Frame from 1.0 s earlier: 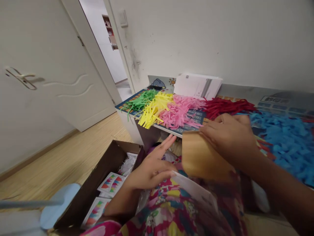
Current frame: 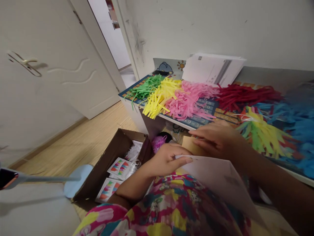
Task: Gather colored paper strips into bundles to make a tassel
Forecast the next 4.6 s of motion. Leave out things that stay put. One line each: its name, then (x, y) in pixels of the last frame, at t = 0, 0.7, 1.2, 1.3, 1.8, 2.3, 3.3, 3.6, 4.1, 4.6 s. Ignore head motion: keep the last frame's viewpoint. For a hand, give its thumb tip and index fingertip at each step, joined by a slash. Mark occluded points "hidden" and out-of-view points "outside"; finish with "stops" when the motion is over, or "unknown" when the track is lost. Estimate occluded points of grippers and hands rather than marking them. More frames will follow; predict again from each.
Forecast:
brown paper sheet: (192, 146) (194, 148) (192, 149) (191, 149) (183, 139) (188, 141) (187, 143) (182, 143) (195, 103) (216, 87)
white pouch with tassel garland picture: (218, 185) (219, 185) (219, 186) (219, 187) (210, 171) (214, 155) (216, 157) (207, 156) (228, 174) (229, 162)
left hand: (193, 160)/(193, 163) (195, 162)/(193, 167) (196, 163)/(194, 166) (196, 161)/(194, 165) (187, 147)/(185, 150) (191, 149)/(191, 151) (196, 153)/(195, 152) (190, 150)/(188, 150) (194, 89)/(192, 88) (221, 125)/(214, 116)
right hand: (194, 139)/(188, 136) (197, 141)/(191, 141) (196, 141)/(195, 144) (197, 144)/(194, 146) (241, 150)/(238, 156) (199, 155)/(200, 159) (200, 152)/(199, 156) (217, 157)/(227, 159) (239, 174)/(235, 167) (246, 156)/(239, 151)

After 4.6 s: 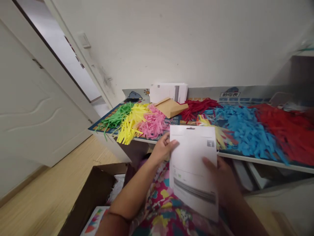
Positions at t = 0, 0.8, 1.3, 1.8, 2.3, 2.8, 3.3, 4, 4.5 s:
white pouch with tassel garland picture: (193, 167) (181, 167) (164, 153) (171, 133) (173, 132) (179, 127) (181, 125) (188, 127) (187, 128)
multicolored paper tassel bundle: (217, 132) (217, 132) (217, 132) (217, 132) (206, 134) (217, 128) (203, 149) (198, 161) (203, 161)
left hand: (175, 139)/(174, 131) (171, 140)/(164, 134) unknown
right hand: (202, 158)/(201, 154) (201, 149)/(193, 144) (184, 160)/(181, 166) unknown

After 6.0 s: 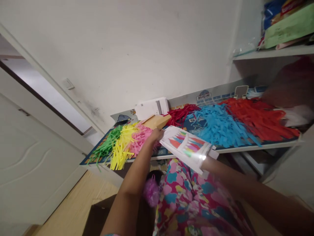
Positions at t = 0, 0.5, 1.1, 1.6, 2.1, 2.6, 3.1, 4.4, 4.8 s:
white pouch with tassel garland picture: (186, 147) (184, 152) (194, 172) (188, 183) (193, 183) (192, 194) (194, 192) (193, 183) (191, 182)
multicolored paper tassel bundle: hidden hidden (191, 167) (187, 175) (188, 178) (189, 181) (191, 185) hidden hidden
left hand: (166, 129)/(165, 128) (161, 145)/(162, 143) (177, 197)/(172, 175) (186, 201)/(182, 194) (188, 194)/(184, 189) (194, 198)/(191, 192) (189, 201)/(186, 194) (181, 170)/(178, 167) (178, 168)/(173, 163)

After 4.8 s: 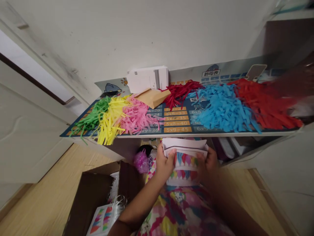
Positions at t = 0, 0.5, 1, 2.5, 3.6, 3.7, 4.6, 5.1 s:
white pouch with tassel garland picture: (184, 163) (182, 164) (182, 165) (182, 162) (181, 165) (181, 166) (183, 170) (179, 171)
left hand: (173, 149)/(167, 144) (165, 153)/(164, 150) (166, 149)/(170, 151) (173, 143)/(173, 143) (174, 151)/(175, 144) (174, 152)/(175, 146) (173, 151)/(167, 146) (172, 156)/(168, 144)
right hand: (198, 154)/(201, 147) (195, 155)/(199, 148) (199, 152)/(196, 153) (191, 143)/(190, 143) (190, 150)/(186, 143) (191, 151)/(187, 146) (185, 151)/(180, 149) unknown

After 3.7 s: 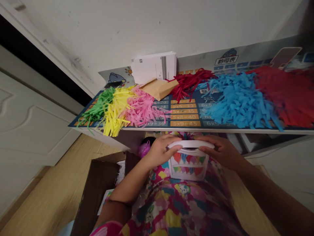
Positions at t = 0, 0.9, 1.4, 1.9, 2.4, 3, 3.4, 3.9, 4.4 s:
white pouch with tassel garland picture: (188, 161) (190, 165) (184, 167) (191, 167) (194, 164) (196, 165) (194, 166) (193, 167) (191, 167)
left hand: (181, 146)/(183, 140) (180, 145)/(174, 140) (179, 150)/(174, 138) (183, 146)/(180, 144) (194, 154)/(193, 134) (202, 152)/(198, 144) (199, 153)/(203, 143) (198, 154)/(202, 144) (197, 158)/(203, 150)
right hand: (199, 146)/(195, 141) (194, 146)/(187, 143) unknown

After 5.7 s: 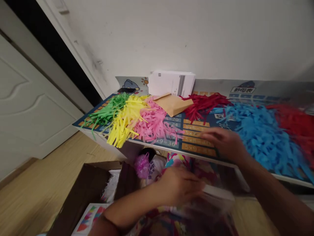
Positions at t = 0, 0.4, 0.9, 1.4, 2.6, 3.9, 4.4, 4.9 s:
brown paper sheet: (173, 104) (169, 105) (198, 118) (197, 136) hidden (193, 129) (193, 133) (195, 133)
white pouch with tassel garland picture: (209, 203) (207, 188) (207, 203) stops
left hand: (204, 194)/(205, 187) (199, 191)/(199, 183) (192, 157)/(202, 166) (191, 150)/(187, 143) (193, 119)/(188, 114) (191, 130)/(188, 130) (194, 127)/(192, 128) (197, 126)/(195, 130)
right hand: (202, 136)/(201, 135) (176, 92)/(178, 99) (223, 120)/(226, 124) (215, 146)/(222, 137) unknown

